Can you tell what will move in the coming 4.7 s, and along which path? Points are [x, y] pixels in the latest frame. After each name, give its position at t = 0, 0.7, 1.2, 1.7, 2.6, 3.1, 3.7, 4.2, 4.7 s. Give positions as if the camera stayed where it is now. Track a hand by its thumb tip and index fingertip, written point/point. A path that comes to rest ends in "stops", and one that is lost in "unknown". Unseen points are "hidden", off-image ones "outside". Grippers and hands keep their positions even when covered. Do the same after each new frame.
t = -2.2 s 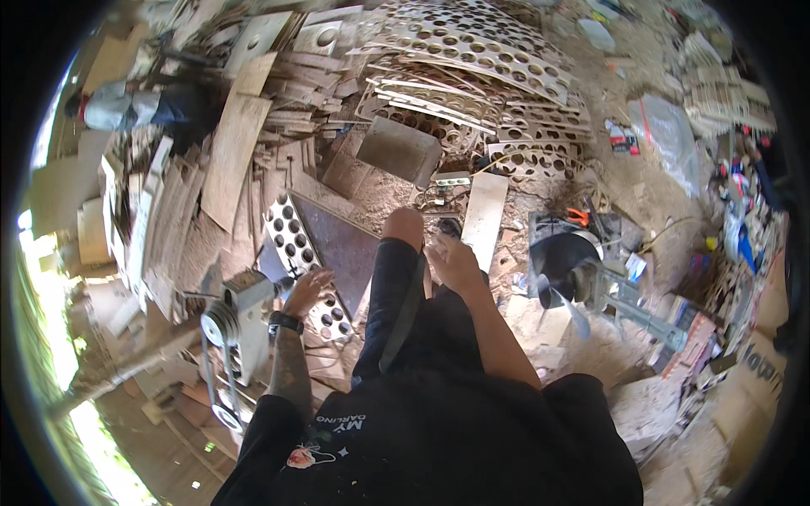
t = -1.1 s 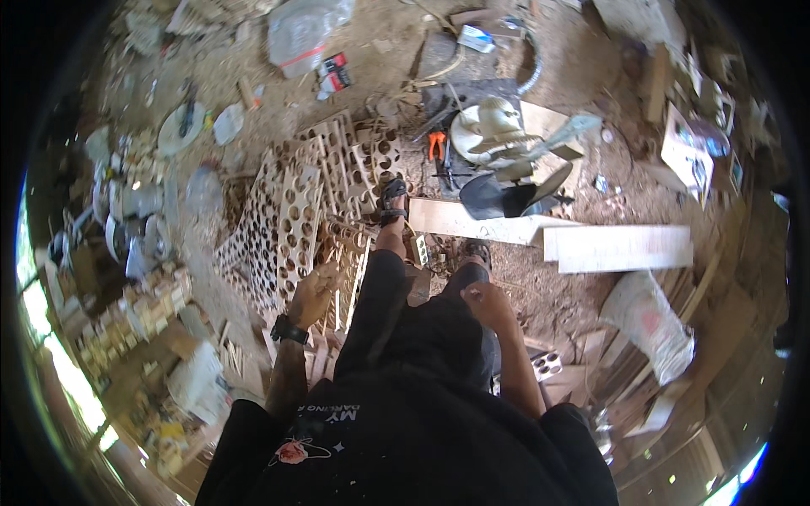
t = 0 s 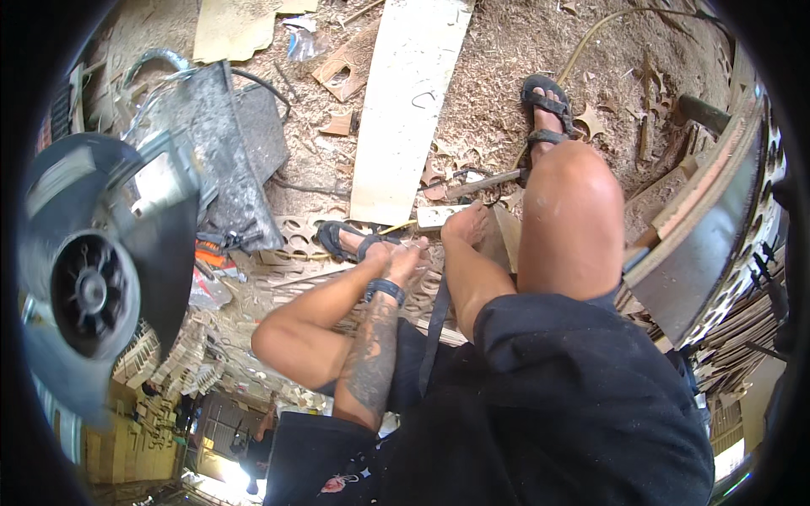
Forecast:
white power strip: [439, 216] [446, 214] [435, 211] [437, 202] [435, 190] [425, 202] [431, 196] [440, 203] [450, 210]
black plug with cord: hidden [487, 199] [433, 195] [431, 209] [440, 205] [437, 221] hidden hidden hidden
left hand: [423, 239]/[424, 246] [433, 211]/[439, 217] [413, 212]/[418, 205] [404, 209]/[415, 197] [427, 199]/[427, 201] [420, 210]/[415, 207] [432, 203]/[430, 207] [426, 189]/[425, 191] [425, 188]/[427, 192]
right hand: [469, 204]/[478, 205] [485, 207]/[487, 206] [436, 197]/[447, 187] [438, 218]/[450, 206] [439, 210]/[432, 190] [435, 217]/[432, 203] [442, 219]/[447, 213] [443, 210]/[441, 201] [432, 210]/[432, 202]

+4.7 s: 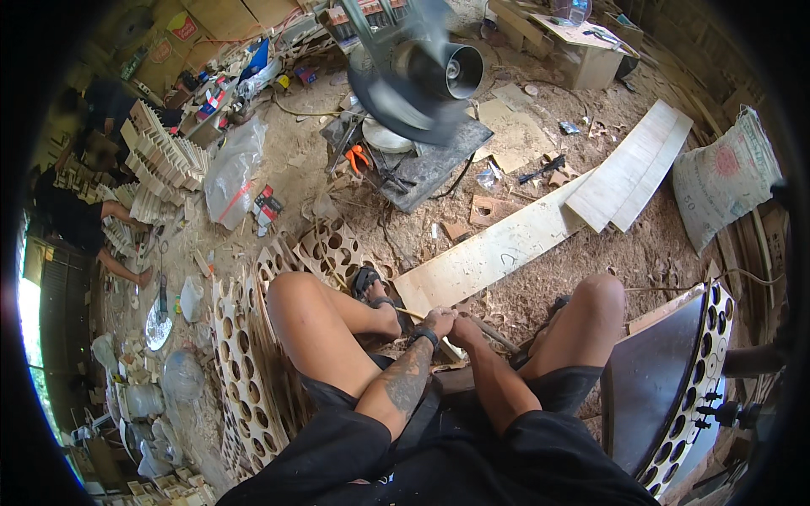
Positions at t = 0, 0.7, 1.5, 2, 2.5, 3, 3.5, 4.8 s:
white power strip: [448, 347] [450, 341] [441, 326] [440, 326] [439, 325] [440, 338] stops
left hand: [456, 310]/[452, 317] [441, 310]/[442, 316] [459, 340]/[453, 340] [460, 340]/[453, 340] [460, 338]/[453, 339] [436, 306]/[439, 307] [392, 206]/[397, 208] [398, 205]/[401, 207]

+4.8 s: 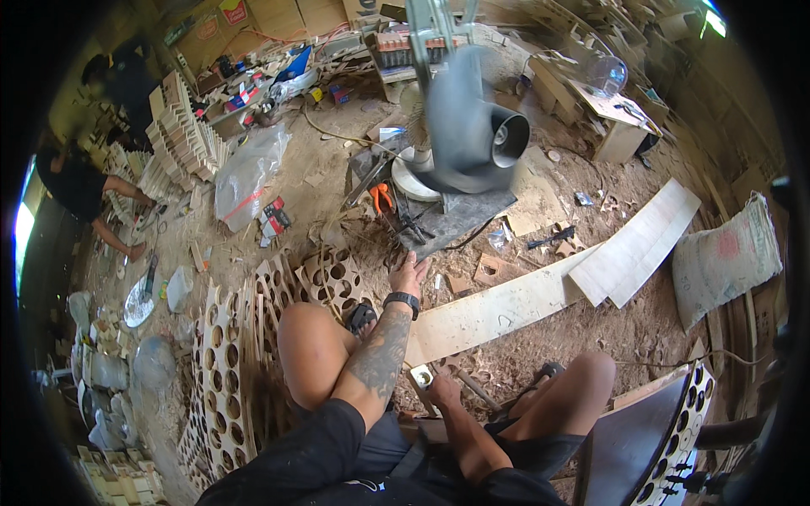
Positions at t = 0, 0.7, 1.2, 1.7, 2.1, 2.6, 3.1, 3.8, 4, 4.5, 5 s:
left hand: [411, 251]/[413, 253] [414, 259]/[419, 256] [401, 258]/[416, 256] [395, 258]/[412, 261] [394, 284]/[406, 288] [318, 185]/[328, 187] [280, 161]/[289, 169] [277, 153]/[287, 157] [278, 152]/[286, 155] [286, 153]/[298, 156] [286, 155]/[296, 158]
right hand: [425, 386]/[433, 385] [428, 393]/[439, 387] [427, 395]/[438, 386] [433, 382]/[440, 373] [433, 379]/[442, 375] [426, 379]/[435, 376] [431, 358]/[439, 357] [666, 18]/[654, 22] [540, 11]/[540, 2] [515, 85]/[527, 70] [506, 114]/[523, 97]

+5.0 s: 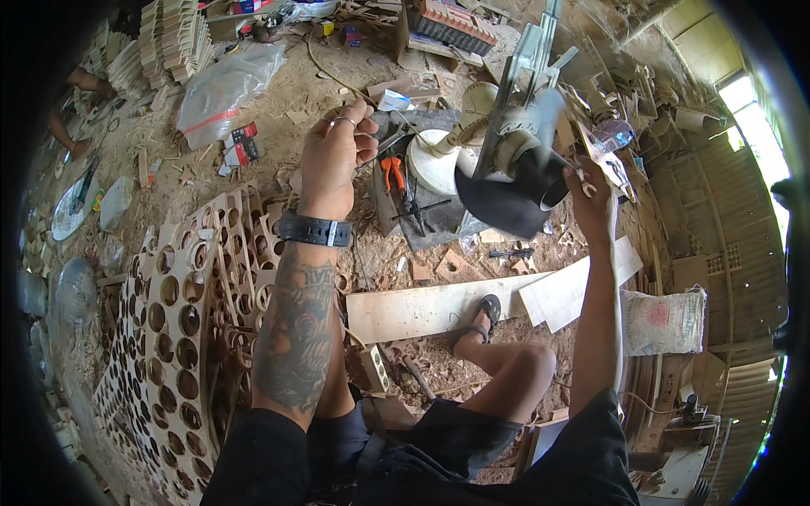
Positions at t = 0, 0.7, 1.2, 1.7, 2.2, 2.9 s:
left hand: [361, 104]/[367, 112] [368, 108]/[376, 119] [366, 112]/[371, 119] [392, 120]/[393, 132] [477, 199]/[465, 187] [464, 150]/[456, 176]
right hand: [570, 169]/[583, 157] [611, 153]/[594, 157] [598, 144]/[589, 150] [600, 157]/[588, 155] [596, 159]/[589, 155] [574, 198]/[543, 181]

